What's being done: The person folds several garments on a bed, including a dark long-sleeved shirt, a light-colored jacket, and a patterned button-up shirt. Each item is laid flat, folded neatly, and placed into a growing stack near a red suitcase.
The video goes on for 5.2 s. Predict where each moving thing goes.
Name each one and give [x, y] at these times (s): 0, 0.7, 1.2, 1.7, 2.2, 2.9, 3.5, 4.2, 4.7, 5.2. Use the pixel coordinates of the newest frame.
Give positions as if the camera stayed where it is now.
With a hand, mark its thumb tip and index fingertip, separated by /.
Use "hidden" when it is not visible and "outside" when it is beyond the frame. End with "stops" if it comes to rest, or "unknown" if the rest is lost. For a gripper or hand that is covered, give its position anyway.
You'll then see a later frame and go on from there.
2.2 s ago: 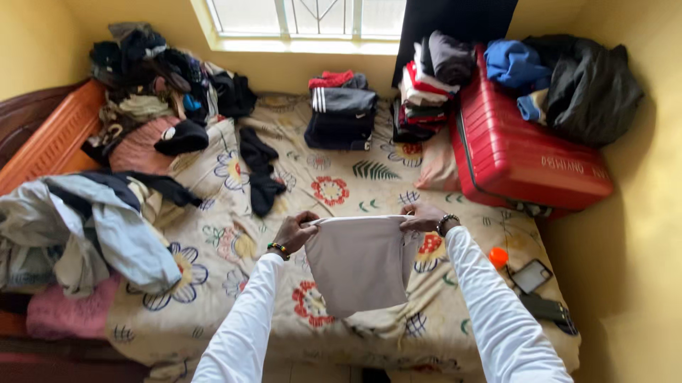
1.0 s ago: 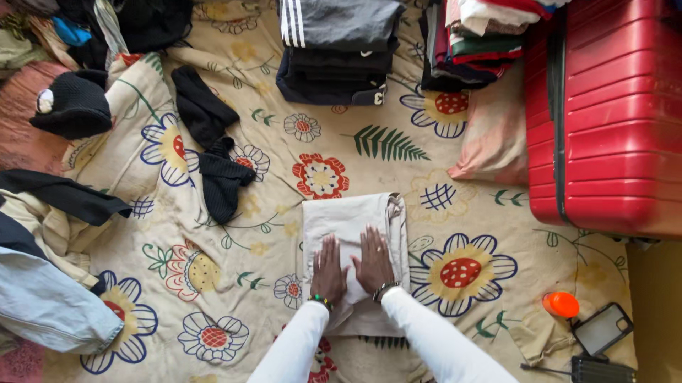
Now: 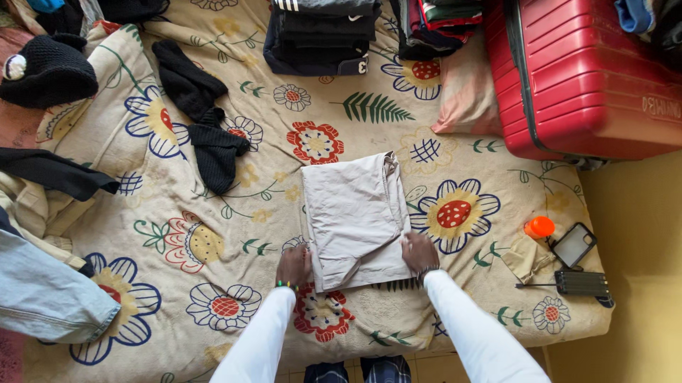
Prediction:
light beige folded garment: [355, 221] [360, 208] [370, 222] [368, 259] [368, 261] [375, 257] [370, 255] [445, 278] [534, 249] [480, 280]
left hand: [311, 253]/[305, 245] [319, 175]/[312, 155] [317, 194]/[318, 190] [325, 274]/[329, 263] [346, 269]/[343, 250] [354, 252]/[331, 231] [333, 261]/[323, 265] [361, 248]/[355, 236] [419, 224]/[389, 197] [421, 262]/[400, 244]
right hand: [402, 242]/[406, 235] [364, 164]/[366, 145] [390, 184]/[383, 175] [405, 268]/[385, 249] [369, 273]/[378, 248] [384, 239]/[398, 217] [393, 253]/[409, 243] [474, 256]/[458, 237] [554, 229]/[525, 231] [472, 218]/[451, 206]

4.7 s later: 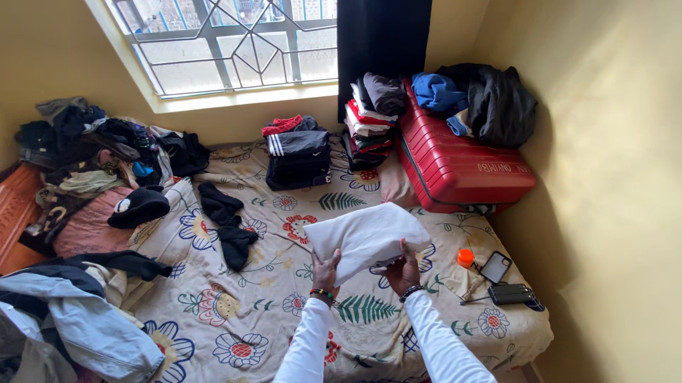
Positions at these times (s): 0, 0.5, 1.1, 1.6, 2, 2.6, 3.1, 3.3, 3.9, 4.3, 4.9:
light beige folded garment: [365, 239] [350, 259] [361, 239] [392, 210] [401, 187] [393, 94] [390, 78] stops
left hand: [337, 252]/[323, 243] [342, 274]/[334, 270] [337, 234]/[342, 236] [366, 203]/[365, 206] [384, 190]/[378, 190] [380, 94]/[374, 95] [386, 106]/[381, 85] [386, 109]/[380, 87] [346, 156]/[339, 150] [306, 216]/[294, 212] [210, 323]/[195, 321]
right hand: [406, 243]/[396, 248] [365, 245]/[357, 243] [376, 228]/[370, 214] [407, 201]/[402, 195] [412, 178]/[410, 172] [408, 88]/[408, 87] [386, 93]/[394, 88] [388, 92]/[395, 85] [358, 155]/[358, 152] [318, 210]/[317, 206] [242, 305]/[240, 299]

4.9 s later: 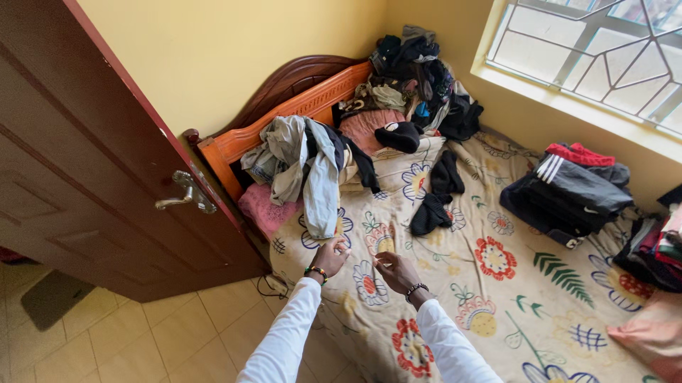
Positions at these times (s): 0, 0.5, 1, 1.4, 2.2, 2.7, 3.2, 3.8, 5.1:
light grey dotted button-up shirt: [283, 154] [283, 154] [283, 154] [284, 155] [319, 185] [380, 231] [438, 289] [506, 313] [514, 247]
left hand: [349, 251]/[343, 239] [287, 245]/[283, 236] [255, 220]/[253, 214] [248, 211]/[243, 207] [294, 186]/[288, 150] [407, 276]/[408, 245] [479, 268]/[480, 249] [596, 248]/[644, 241] [546, 115]/[559, 118]
right hand: [376, 264]/[379, 259] [325, 239]/[329, 237] [282, 159]/[290, 157] [284, 145]/[291, 142] [333, 150]/[331, 146] [495, 171]/[499, 170] [535, 252]/[553, 244] [521, 295]/[555, 294] [576, 304]/[571, 300]

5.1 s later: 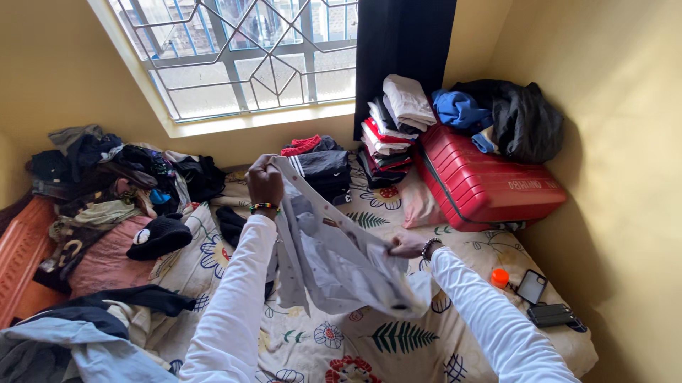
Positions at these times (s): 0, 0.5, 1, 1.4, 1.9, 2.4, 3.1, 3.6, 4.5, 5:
light grey dotted button-up shirt: [336, 253] [366, 233] [379, 243] [374, 243] [378, 233] [361, 225] [350, 236] [359, 235] outside [363, 324]
left hand: [268, 164]/[278, 159] [273, 194]/[279, 196] [336, 194]/[333, 189] [375, 199]/[371, 189] [350, 225]/[343, 221] [351, 173]/[350, 171] [330, 185]/[330, 188] [311, 222]/[311, 219] [341, 338]/[340, 340] [322, 274]/[323, 275]
right hand: [392, 251]/[387, 249] [422, 157]/[421, 161] [381, 173]/[379, 168] [371, 188]/[367, 184] [383, 180]/[383, 172] [388, 180]/[394, 177] [369, 206]/[366, 200] [394, 193]/[393, 191] [423, 316]/[423, 317] [375, 261]/[375, 261]

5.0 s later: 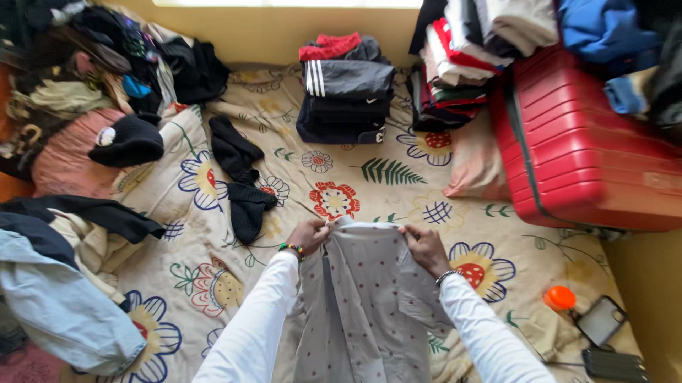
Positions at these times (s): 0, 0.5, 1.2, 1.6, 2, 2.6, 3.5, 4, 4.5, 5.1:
light grey dotted button-up shirt: [368, 303] [362, 272] [358, 254] [358, 256] [356, 259] [362, 294] [366, 297] [368, 309] [367, 300] [367, 309]
left hand: [328, 228]/[329, 228] [305, 216]/[302, 206] [293, 207]/[288, 205] [283, 212]/[271, 206] [269, 208]/[254, 195] outside/[300, 354] outside outside outside outside
right hand: [402, 229]/[403, 228] [400, 211]/[404, 204] [430, 224]/[434, 226] [456, 213]/[462, 215] [470, 215]/[480, 208] outside/[432, 363] outside outside outside outside/[397, 381]

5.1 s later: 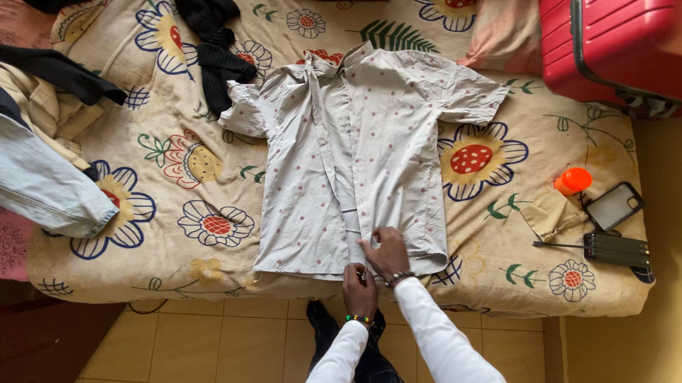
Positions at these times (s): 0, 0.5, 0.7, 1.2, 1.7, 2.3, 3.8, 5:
left hand: [368, 268]/[363, 269] [345, 233]/[341, 228] [346, 234]/[342, 230] [344, 230]/[344, 224] [346, 228]/[346, 224] [346, 229]/[346, 227] [343, 224]/[344, 224] [346, 224]/[342, 222]
right hand: [369, 241]/[379, 236] [359, 228]/[362, 223] [357, 229]/[359, 224] [358, 226]/[359, 225] [358, 226]/[359, 226] [356, 229]/[354, 229] [350, 224]/[352, 219] [354, 223]/[354, 218]

